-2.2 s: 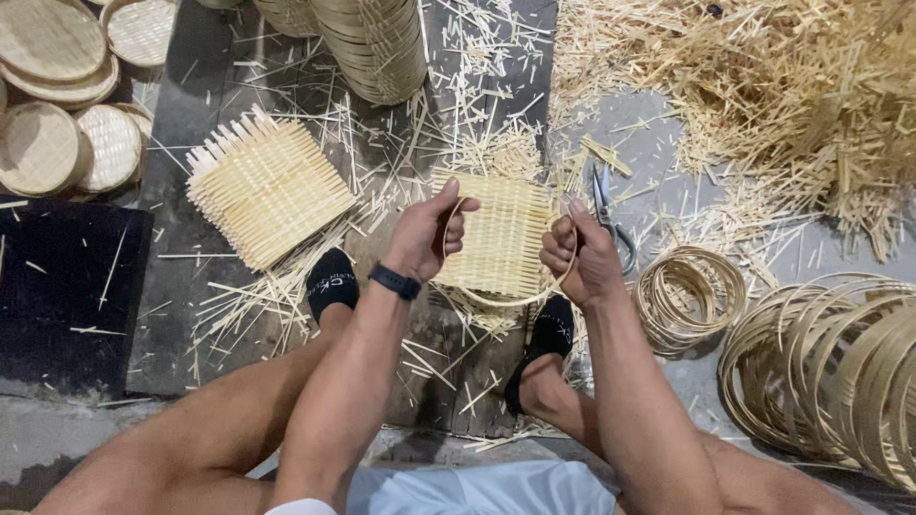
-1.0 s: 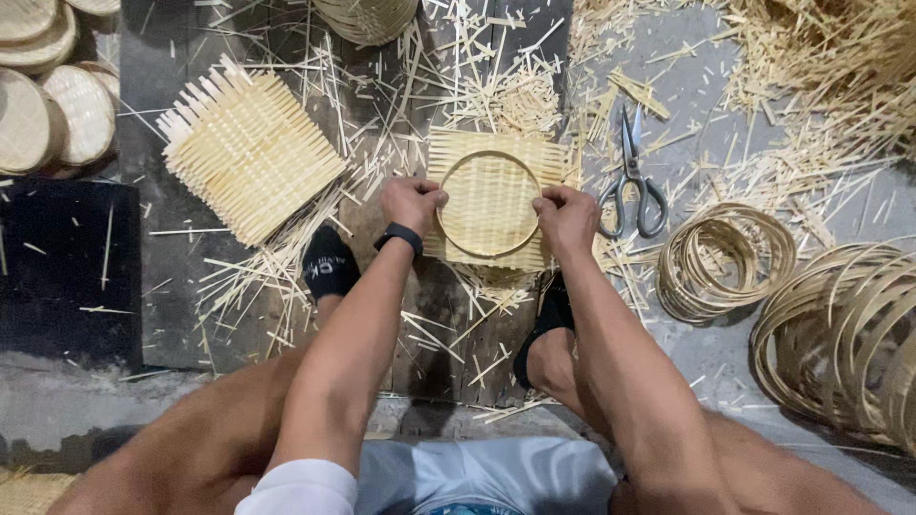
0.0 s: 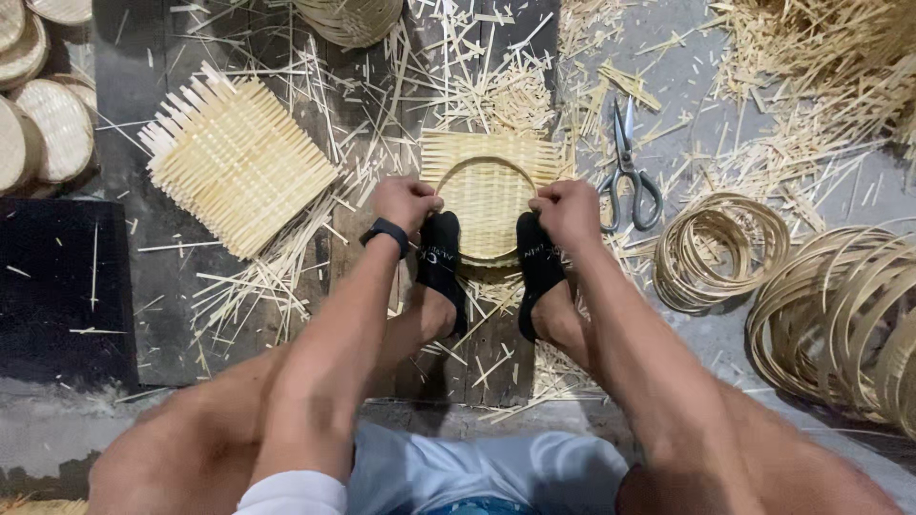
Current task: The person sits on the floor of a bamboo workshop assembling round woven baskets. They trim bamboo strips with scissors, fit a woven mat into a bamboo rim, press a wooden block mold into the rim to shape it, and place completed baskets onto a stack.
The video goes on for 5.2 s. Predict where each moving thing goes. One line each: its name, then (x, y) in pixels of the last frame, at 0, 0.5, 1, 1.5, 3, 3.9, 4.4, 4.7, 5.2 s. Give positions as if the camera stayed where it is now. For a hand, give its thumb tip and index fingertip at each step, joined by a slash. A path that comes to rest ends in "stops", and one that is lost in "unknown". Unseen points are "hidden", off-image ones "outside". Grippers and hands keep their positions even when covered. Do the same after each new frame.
woven bamboo mat: (488, 196) (503, 189) (491, 214) (514, 185) (499, 198) hidden hidden hidden hidden
round wooden block mold: hidden hidden hidden (487, 172) (496, 210) (503, 217) (497, 215) stops
metal scissors: (627, 173) (627, 173) (627, 173) (627, 173) (579, 227) (556, 207) (572, 207) (561, 205) (562, 205)
left hand: (439, 201)/(432, 195) (488, 164)/(491, 161) (488, 165)/(483, 171) (487, 197)/(490, 179) (500, 238)/(499, 189) (509, 249)/(519, 202) (493, 247)/(507, 188) (490, 254)/(508, 187) (480, 243)/(498, 184)
right hand: (532, 199)/(537, 190) (466, 260)/(472, 208) (505, 163)/(505, 188) (685, 207)/(705, 211) (564, 252)/(592, 249) (579, 226)/(600, 217) (581, 220)/(598, 210) (578, 214)/(594, 209) (573, 224)/(592, 206)

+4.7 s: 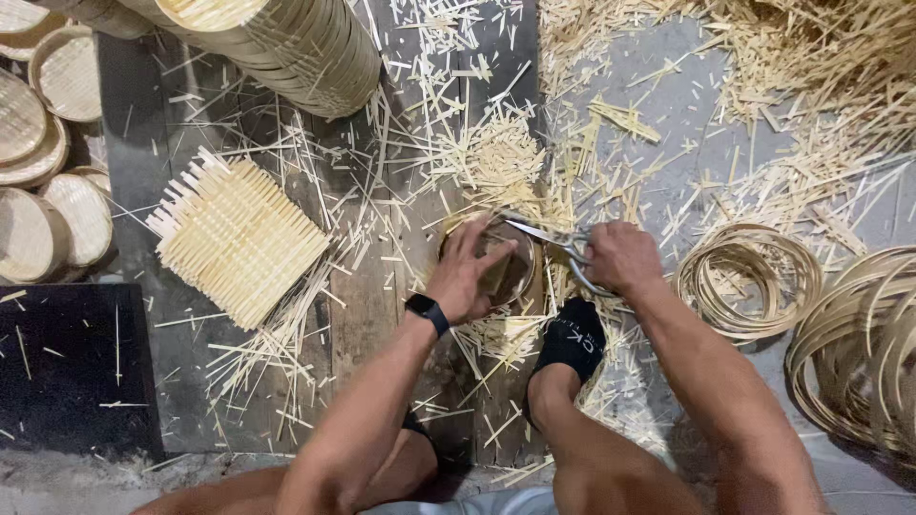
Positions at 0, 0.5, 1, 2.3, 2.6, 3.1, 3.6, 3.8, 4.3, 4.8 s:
thin bamboo rim hoop: (488, 259) (486, 263) (487, 264) (483, 260) (485, 260) (485, 263) (497, 269) (505, 272) (501, 275) (503, 260)
round wooden block mold: (495, 263) (494, 262) (493, 263) (490, 262) (491, 261) (492, 266) (496, 276) (502, 280) (501, 276) (503, 259)
metal scissors: (565, 243) (566, 244) (573, 254) (558, 243) (549, 239) (569, 240) (632, 216) stops
left hand: (493, 302)/(505, 234) (482, 291)/(494, 232) (498, 293)/(486, 233) (504, 293)/(487, 228) (500, 294)/(504, 236) (483, 306)/(509, 243) (486, 228)/(480, 221) (502, 232)/(498, 229) (460, 271)/(453, 264) (475, 284)/(479, 283)
right hand: (585, 250)/(602, 243) (580, 261)/(600, 240) (580, 278)/(614, 254) (572, 254)/(593, 241) (577, 257)/(595, 239) (583, 253)/(603, 254) (547, 261)/(556, 256) (534, 259)/(543, 262) (542, 278)/(543, 281) (538, 281)/(536, 289)

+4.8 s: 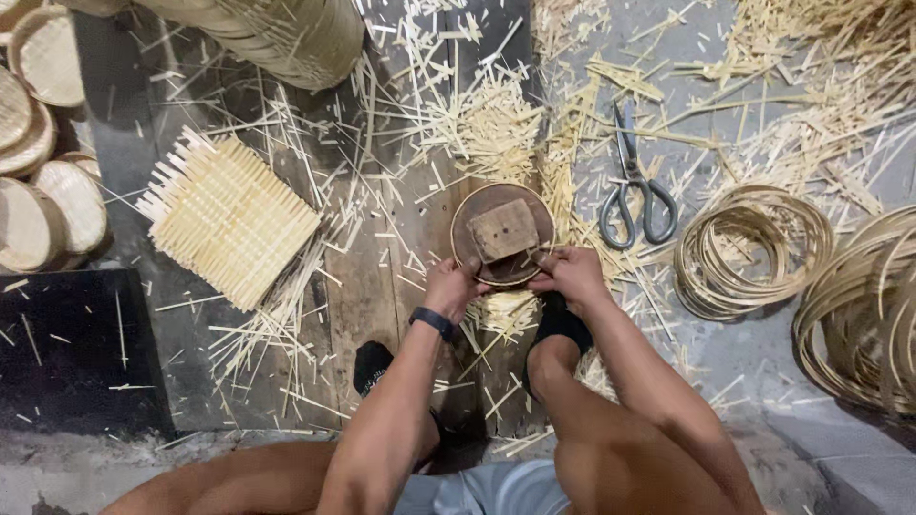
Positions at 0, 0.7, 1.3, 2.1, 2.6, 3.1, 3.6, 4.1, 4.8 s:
thin bamboo rim hoop: (502, 235) (519, 220) (452, 224) outside outside hidden hidden hidden hidden
woven bamboo mat: hidden (522, 216) (453, 223) outside outside hidden hidden hidden hidden
round wooden block mold: (502, 233) (529, 252) (539, 276) (552, 266) (549, 265) (494, 238) (493, 236) hidden hidden
woven bamboo mat: (232, 220) (232, 220) (232, 220) (232, 220) (232, 220) (232, 220) (208, 209) (490, 237) (457, 239)
woven bamboo mat: hidden hidden hidden hidden hidden hidden (250, 223) (277, 257) (277, 257)
left hand: (475, 260)/(479, 258) (498, 228)/(502, 211) (428, 202)/(414, 190) outside (278, 15)/outside (448, 215)/(441, 200) (258, 221)/(248, 204) (504, 306)/(497, 277) (374, 236)/(353, 223)
right hand: (538, 254)/(536, 262) (521, 249)/(530, 228) (566, 288)/(544, 277) (580, 275)/(555, 260) (575, 276)/(553, 260) (526, 231)/(524, 236) (554, 240)/(543, 256) (530, 239)/(535, 221) (711, 230)/(752, 226)

